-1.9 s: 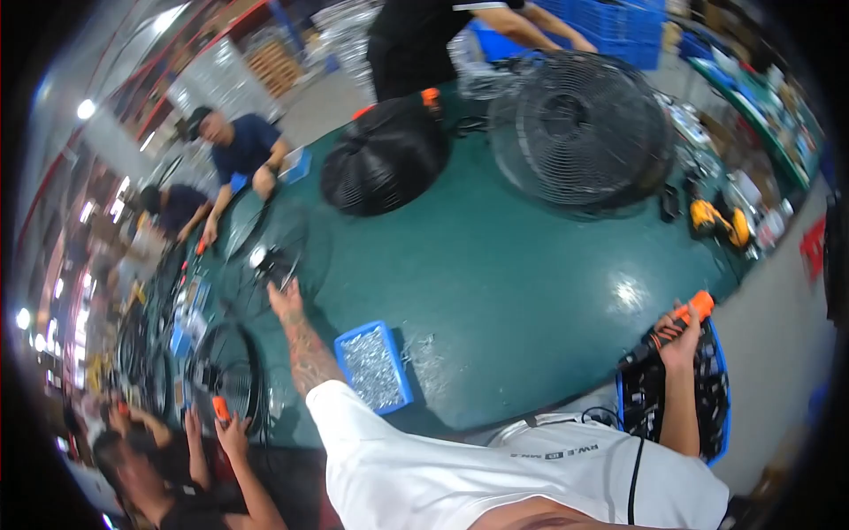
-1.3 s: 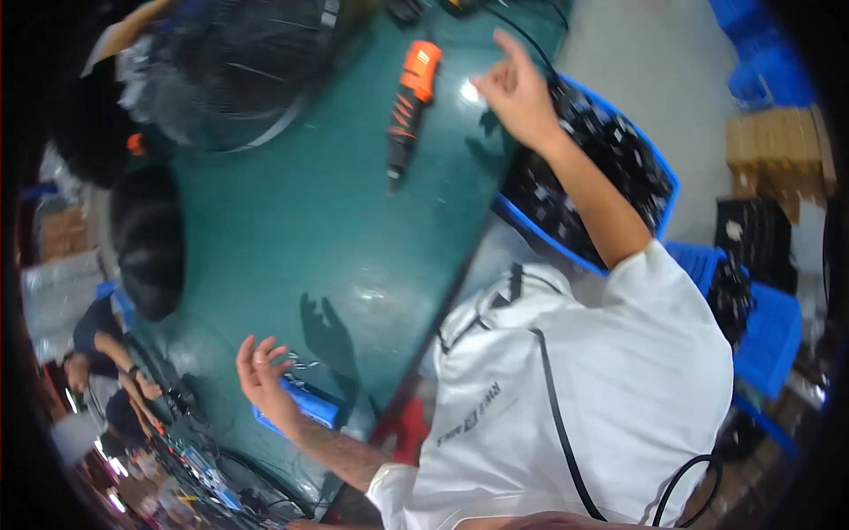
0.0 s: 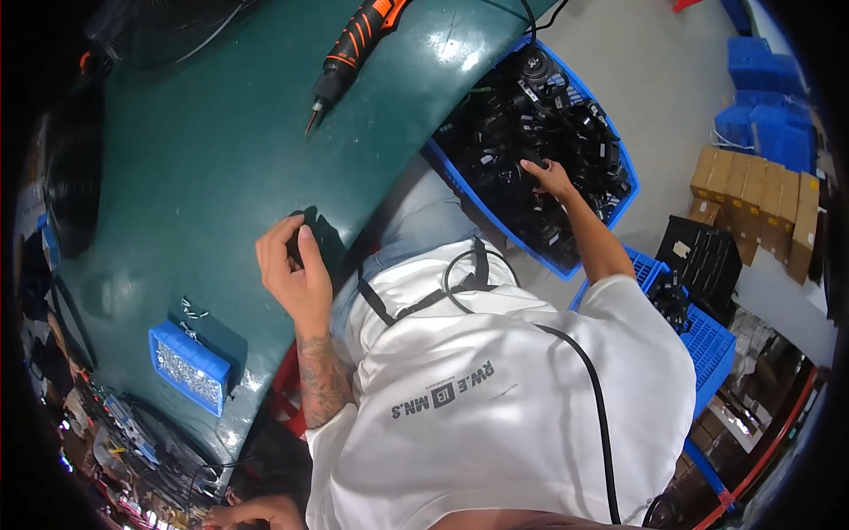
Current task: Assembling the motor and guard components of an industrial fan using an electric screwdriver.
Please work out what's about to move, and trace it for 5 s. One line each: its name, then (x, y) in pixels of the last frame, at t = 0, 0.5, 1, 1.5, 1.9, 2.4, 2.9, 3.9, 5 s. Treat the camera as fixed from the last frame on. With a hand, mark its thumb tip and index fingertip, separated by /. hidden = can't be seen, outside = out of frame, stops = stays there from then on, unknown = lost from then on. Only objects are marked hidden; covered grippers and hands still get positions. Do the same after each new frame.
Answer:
black fan motor with handle: (537, 179) (465, 239) (253, 269) (225, 290) (243, 275) (242, 278) (243, 283) (247, 274) (239, 276)
black wire fan guard: (166, 20) (166, 20) (166, 20) (166, 20) (166, 20) (166, 20) (166, 20) (166, 20) (67, 159)
left hand: (301, 231)/(300, 219) (339, 351)/(312, 261) (204, 272)/(217, 250) (248, 304)/(208, 285) (309, 290)/(235, 288) (312, 290)/(241, 291) (315, 292)/(241, 292) (312, 289)/(244, 296) (239, 387)/(197, 331)
right hand: (524, 164)/(535, 171) (501, 155)/(421, 149) (314, 268)/(304, 315) (261, 261)/(221, 204) (289, 284)/(225, 236) (289, 290)/(227, 238) (292, 297)/(228, 248) (190, 159)/(162, 120) unknown

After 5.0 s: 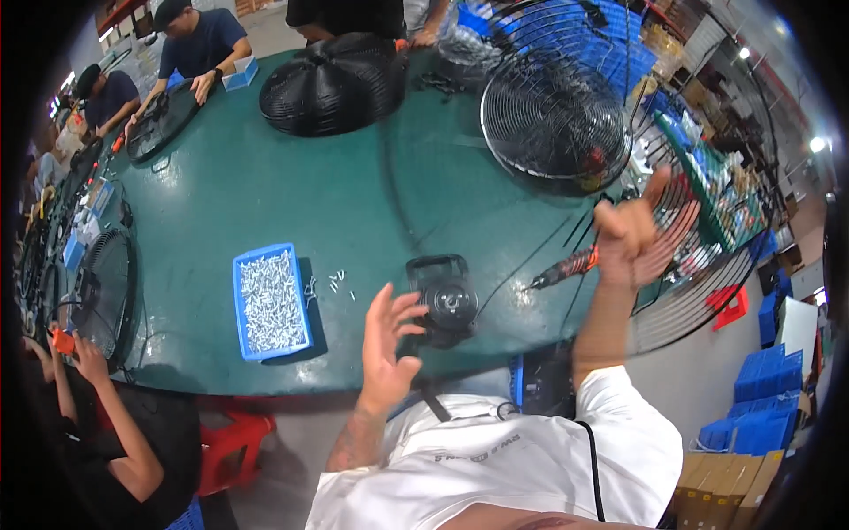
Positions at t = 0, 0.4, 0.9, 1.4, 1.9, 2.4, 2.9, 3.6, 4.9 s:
orange and black electric screwdriver: (570, 266) (570, 266) (570, 266) (570, 266) (570, 266) (574, 260) (575, 260) (574, 259) (609, 252)
black wire fan guard: (577, 185) (456, 295) (445, 307) (443, 312) stops
small bunch of silver screws: hidden hidden hidden hidden hidden hidden hidden (257, 310) (267, 294)
left hand: (414, 349)/(387, 290) (312, 336)/(333, 319) (305, 296)/(324, 291) (312, 319)/(300, 293) (289, 316)/(271, 293) (291, 323)/(284, 280) (275, 287)/(261, 261) (257, 300)/(263, 304) (264, 274)/(280, 300)
right hand: (689, 206)/(655, 165) (630, 275)/(573, 238) (578, 303)/(550, 279) (567, 303)/(544, 283) (597, 273)/(590, 268) (574, 239)/(581, 253) (578, 242)/(584, 243) (577, 243)/(582, 242) (615, 246)/(612, 242)

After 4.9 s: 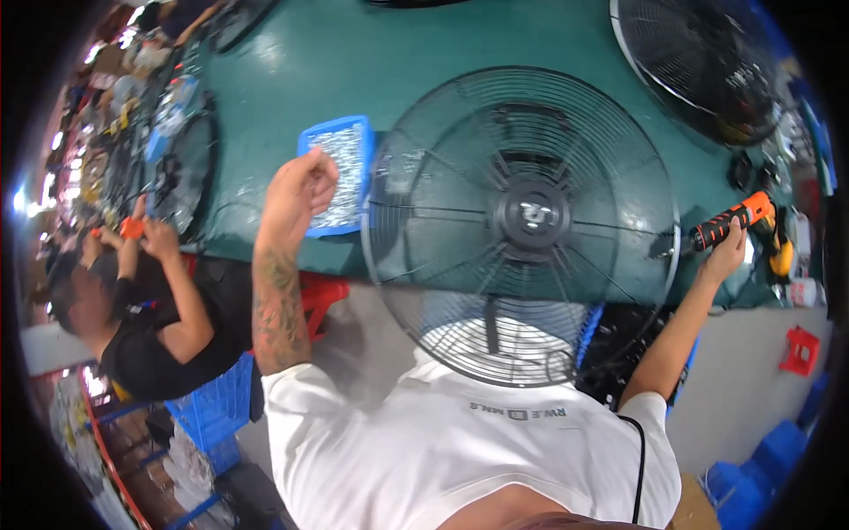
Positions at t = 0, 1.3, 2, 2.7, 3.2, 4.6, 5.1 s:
orange and black electric screwdriver: (730, 223) (713, 278) (656, 139) (640, 122) (574, 113) (608, 73) (558, 78)
black wire fan guard: (524, 223) (524, 223) (524, 223) (511, 230) (523, 228) (499, 226) (493, 226)
small bunch of silver screws: (318, 172) (576, 271) hidden hidden hidden hidden hidden
left hand: (317, 151)/(332, 179) (569, 282)/(575, 265) (415, 179)/(425, 159) (354, 173)/(355, 168) (376, 179)/(378, 169) (362, 176)/(364, 166) (356, 174)/(359, 165)
right hand: (738, 220)/(737, 213) (745, 396)/(776, 313) (671, 92)/(669, 61) (583, 114)/(580, 90) (603, 140)/(590, 105) (599, 126)/(603, 115) (567, 142)/(573, 117)

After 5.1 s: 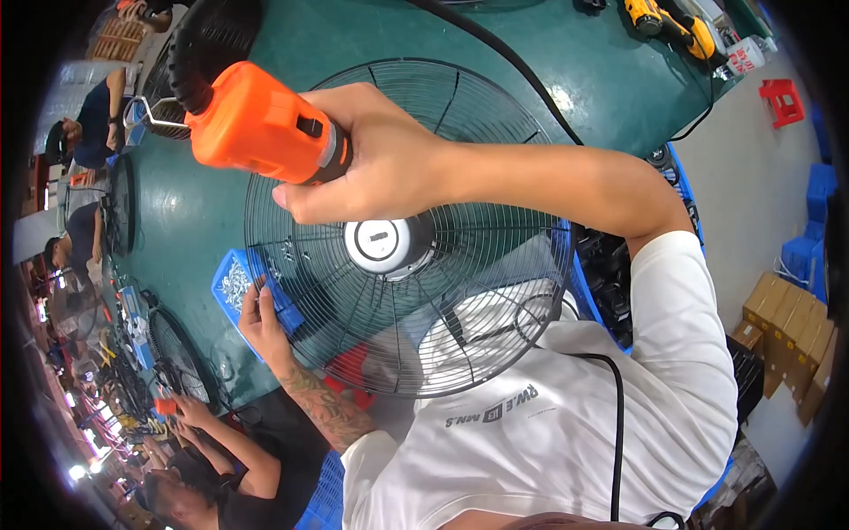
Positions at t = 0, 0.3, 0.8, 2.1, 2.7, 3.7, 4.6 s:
orange and black electric screwdriver: (272, 130) (269, 132) (264, 135) (277, 138) (264, 164) (573, 51) (546, 71)
left hand: (262, 291)/(262, 279) (262, 291)/(262, 280) (261, 292)/(261, 280) (260, 293)/(260, 280) (261, 292)/(262, 280) (388, 190)/(367, 184) (373, 180)/(351, 182)
right hand: (290, 205)/(283, 172) (289, 206)/(287, 174) (294, 210)/(285, 180) (279, 91)/(284, 179) (286, 107)/(326, 204) outside (627, 29)/(470, 66)

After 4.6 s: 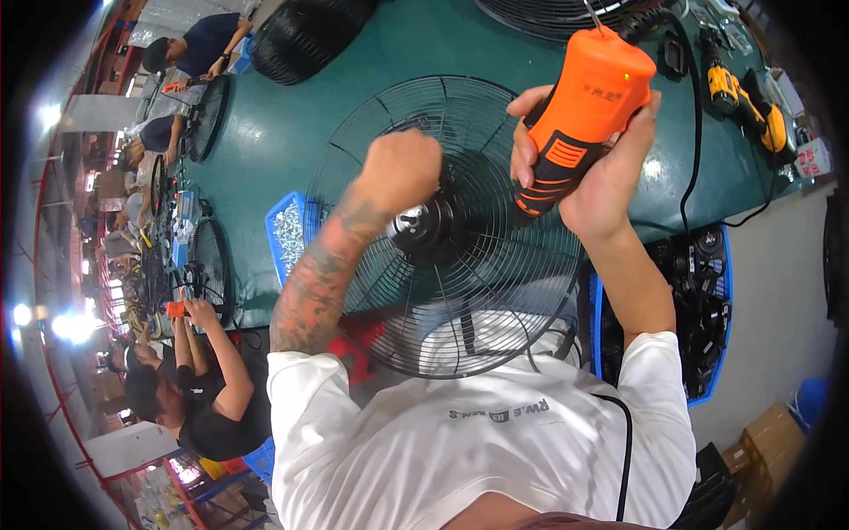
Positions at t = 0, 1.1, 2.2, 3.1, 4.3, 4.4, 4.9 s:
orange and black electric screwdriver: (577, 122) (616, 141) (456, 231) (455, 92) (385, 124) (390, 126) (405, 126)
black wire fan guard: (438, 225) (430, 223) (432, 224) (432, 224) (419, 222) (413, 224) (399, 233)
left hand: (435, 176)/(417, 172) (414, 185)/(408, 177) (409, 264)/(406, 242) (298, 239)/(285, 229) (317, 236)/(318, 228) (319, 234)/(319, 225) (296, 237)/(295, 224)
right hand: (661, 97)/(517, 105) (722, 121)/(585, 84) (692, 315)/(381, 123) (653, 26)/(372, 22) (405, 98)/(368, 134) (423, 91)/(376, 129) (469, 64)/(372, 130)

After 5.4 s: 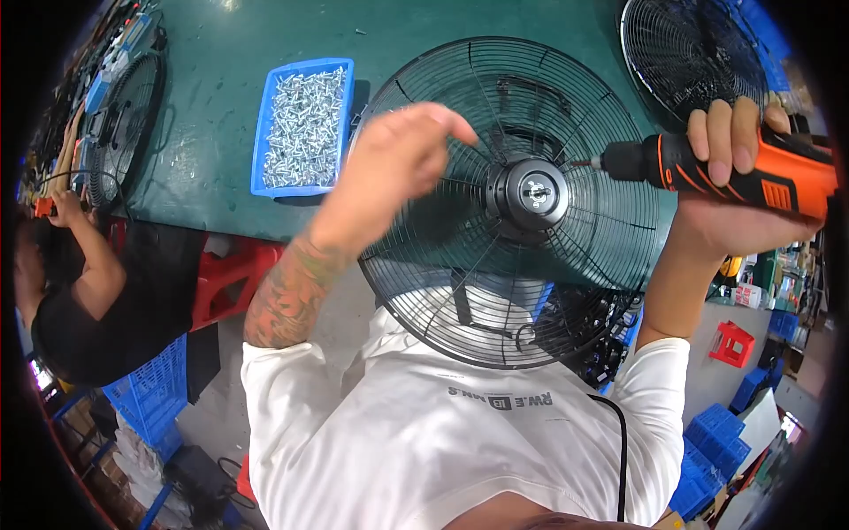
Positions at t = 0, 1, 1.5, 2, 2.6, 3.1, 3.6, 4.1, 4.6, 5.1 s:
orange and black electric screwdriver: (723, 168) (678, 245) (634, 105) (619, 108) (614, 109) (601, 96) (710, 258) (690, 284) (626, 211) (600, 226)
left hand: (443, 120)/(467, 137) (499, 247)/(526, 172) (374, 130)/(370, 103) (370, 126)/(372, 99) (320, 112)/(323, 94) (319, 115)/(363, 103) (493, 227)/(515, 167) (505, 250)/(527, 187) (319, 120)/(311, 107) (323, 124)/(318, 123)
right hand: (828, 219)/(775, 127) (792, 317)/(748, 204) (754, 165)/(596, 50) (740, 159)/(578, 79) (723, 143)/(547, 80) (702, 115)/(542, 72) unknown

